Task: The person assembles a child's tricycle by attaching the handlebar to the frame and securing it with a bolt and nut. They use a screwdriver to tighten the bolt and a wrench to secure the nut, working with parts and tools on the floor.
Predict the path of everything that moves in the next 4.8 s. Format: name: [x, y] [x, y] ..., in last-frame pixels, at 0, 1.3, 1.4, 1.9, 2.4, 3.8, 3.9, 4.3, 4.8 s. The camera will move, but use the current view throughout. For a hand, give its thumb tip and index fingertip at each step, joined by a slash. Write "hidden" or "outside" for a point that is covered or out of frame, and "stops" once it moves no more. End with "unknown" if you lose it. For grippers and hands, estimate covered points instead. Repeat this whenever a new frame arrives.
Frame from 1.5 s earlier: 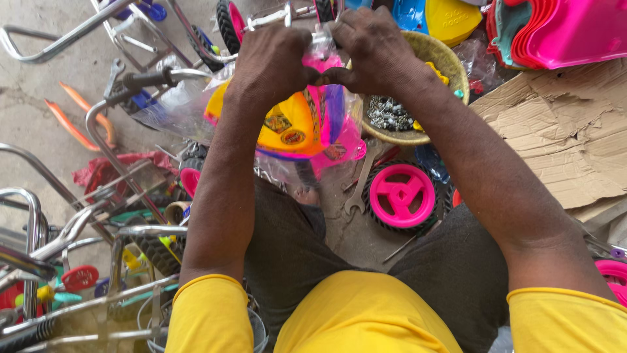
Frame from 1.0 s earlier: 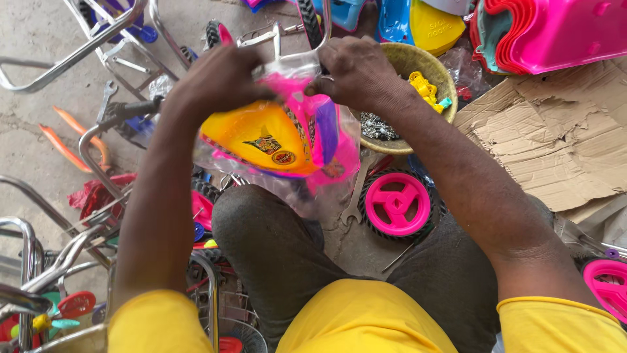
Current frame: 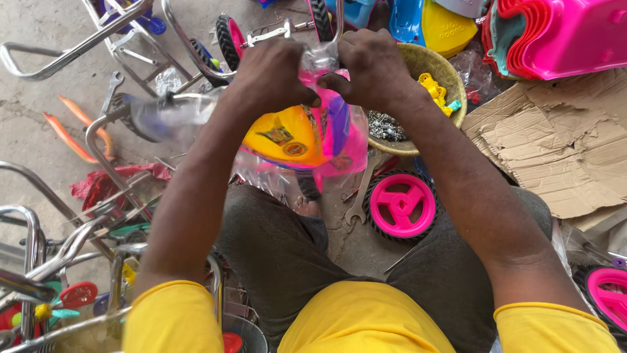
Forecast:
chrome tricycle frame with handlebar and pink wheels: [289, 34] [342, 141] [341, 140] [346, 141] [342, 150] [353, 173] [352, 174] [350, 173] [350, 169]
pink and yellow front shield in clear plastic bag: [294, 127] [429, 194] [431, 194] [470, 184] [455, 172] [476, 172] [476, 172] [475, 171] [468, 173]
left hand: [313, 107]/[297, 66] [433, 142]/[440, 160] [440, 137]/[446, 149] [476, 146]/[484, 139] [479, 145]/[476, 138] [511, 137]/[501, 123] [510, 137]/[500, 121] [506, 140]/[499, 123] [500, 142]/[500, 122]
right hand: [319, 86]/[336, 63] [467, 150]/[495, 107] [473, 147]/[513, 115] [517, 141]/[517, 145] [510, 154]/[509, 160] [558, 178]/[551, 181] [556, 176]/[549, 179] [555, 172]/[548, 175] [544, 171]/[538, 176]

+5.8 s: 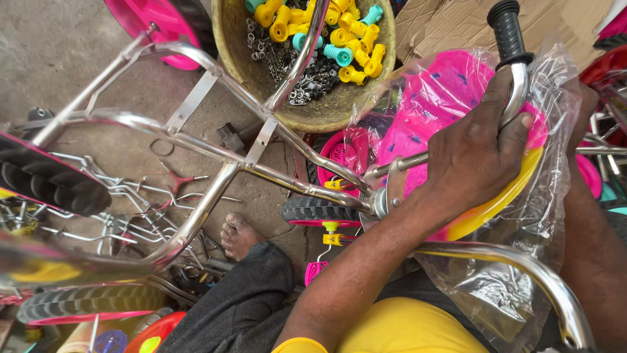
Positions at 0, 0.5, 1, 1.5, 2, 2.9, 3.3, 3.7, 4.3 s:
chrome tricycle frame with handlebar and pink wheels: [284, 165] [285, 164] [285, 163] [294, 155] [298, 149] [280, 131] [283, 136] [280, 139] [291, 140]
pink and yellow front shield in clear plastic bag: [460, 142] [462, 136] [465, 134] [476, 129] [483, 126] [483, 129] [480, 128] [469, 125] [473, 128]
left hand: [529, 119]/[503, 69] [524, 122]/[495, 71] [527, 118]/[507, 92] [550, 104]/[528, 68] [554, 108]/[536, 73] [473, 76]/[465, 52] [495, 103]/[475, 80] [502, 116]/[487, 101] [510, 107]/[492, 84]
right hand: [527, 94]/[517, 100] [535, 88]/[524, 96] [536, 83]/[526, 93] [520, 89]/[511, 99] [503, 94]/[494, 105] [504, 84]/[495, 97] [510, 75]/[501, 90] [504, 65]/[496, 81] [519, 62]/[509, 76]

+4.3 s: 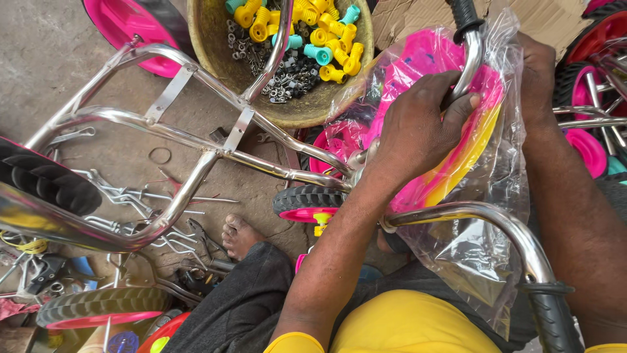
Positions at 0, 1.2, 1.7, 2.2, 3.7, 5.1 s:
chrome tricycle frame with handlebar and pink wheels: [269, 152] [276, 220] [258, 240] outside [201, 233] [237, 285]
pink and yellow front shield in clear plastic bag: [451, 123] [427, 223] [388, 224] [292, 196] [359, 184] [362, 218]
left hand: [478, 100]/[460, 77] [404, 166]/[412, 144] [360, 170]/[327, 178] [250, 151]/[238, 157] [334, 161]/[288, 150] [391, 232]/[378, 223]
right hand: [494, 48]/[486, 63] [426, 135]/[415, 129] [381, 157]/[373, 146] [364, 90]/[360, 86] [294, 149]/[286, 146] [413, 223]/[402, 200]

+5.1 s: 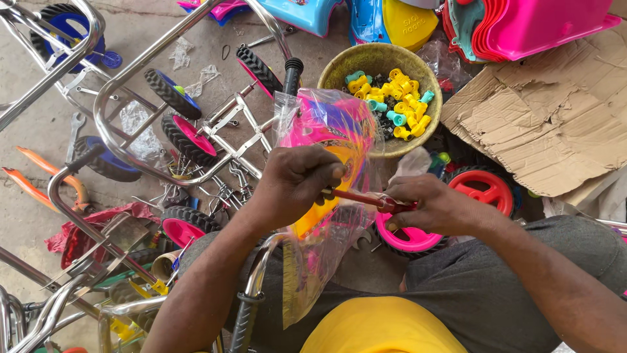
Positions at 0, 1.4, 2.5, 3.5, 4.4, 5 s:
chrome tricycle frame with handlebar and pink wheels: [250, 142] [229, 116] [223, 142] [220, 141] [261, 160] [265, 165]
pink and yellow front shield in clear plastic bag: [328, 157] [321, 171] [320, 177] [318, 184] [340, 216] [351, 226]
red-handled screwdriver: [377, 201] [385, 150] [380, 152] [375, 144] [439, 213] [453, 233]
strip of clear plastic wrapping: [411, 165] [510, 126] stops
left hand: [341, 172]/[341, 173] [263, 124]/[273, 122] [279, 125]/[294, 137] [272, 62]/[296, 72] [348, 88]/[369, 89] [383, 106]/[392, 95]
right hand: [390, 229]/[389, 208] [404, 179]/[408, 142] [408, 182]/[409, 152] [414, 156]/[404, 145] [478, 215]/[473, 193] [491, 246]/[492, 228]

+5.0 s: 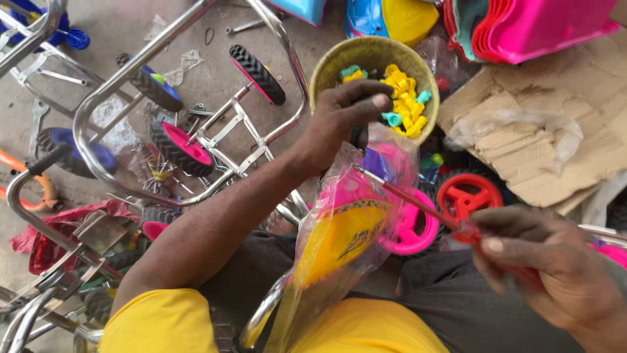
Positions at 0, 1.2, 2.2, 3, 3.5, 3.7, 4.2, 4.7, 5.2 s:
pink and yellow front shield in clear plastic bag: [348, 221] [351, 217] [354, 209] [355, 211] [358, 211] [354, 212] [355, 210] [359, 203] [355, 207]
red-handled screwdriver: [451, 226] [445, 227] [433, 229] [434, 222] [441, 222] [431, 220] [431, 222] [447, 218] [442, 215]
left hand: [383, 94]/[391, 83] [388, 101]/[396, 93] [386, 90]/[397, 80] [387, 88]/[398, 80] [388, 91]/[398, 82] [386, 88]/[396, 79] [377, 86]/[390, 78] [379, 80]/[392, 73] [380, 79]/[391, 73]
right hand: [489, 238]/[489, 220] [480, 257]/[494, 239] [464, 273]/[456, 248] [458, 271]/[468, 243] [473, 264]/[468, 237] [458, 271]/[456, 235] [467, 257]/[473, 229] [476, 238]/[467, 223] [476, 224]/[475, 210]

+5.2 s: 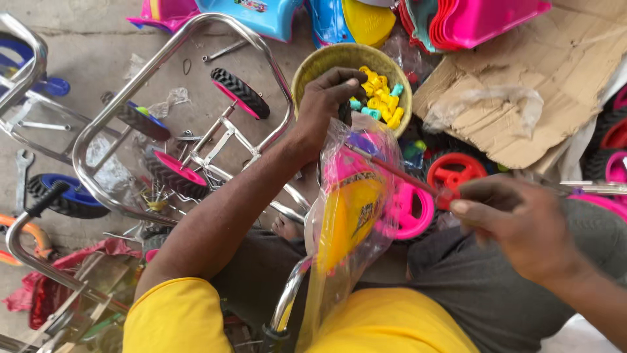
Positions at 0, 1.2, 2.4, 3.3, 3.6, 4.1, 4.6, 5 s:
chrome tricycle frame with handlebar and pink wheels: [251, 161] [251, 149] [240, 183] [261, 161] [270, 157] [234, 165] [216, 192] [222, 212]
pink and yellow front shield in clear plastic bag: [351, 201] [349, 198] [352, 178] [378, 165] [387, 163] [351, 163] [331, 202] [326, 220]
red-handled screwdriver: [431, 191] [427, 176] [341, 91] [449, 55] [472, 45] [402, 75] [359, 218] outside
left hand: [353, 79]/[362, 73] [345, 77]/[357, 73] [335, 115]/[326, 121] [373, 128]/[356, 103] [378, 127]/[362, 102] [348, 123]/[348, 115] [314, 153]/[313, 166] [294, 178]/[296, 169]
right hand: [463, 193]/[460, 182] [456, 204]/[461, 174] [323, 129]/[340, 114] [436, 110]/[429, 97] [452, 107]/[450, 98] [388, 117]/[381, 103] [329, 145]/[345, 142] [332, 311]/[296, 301]

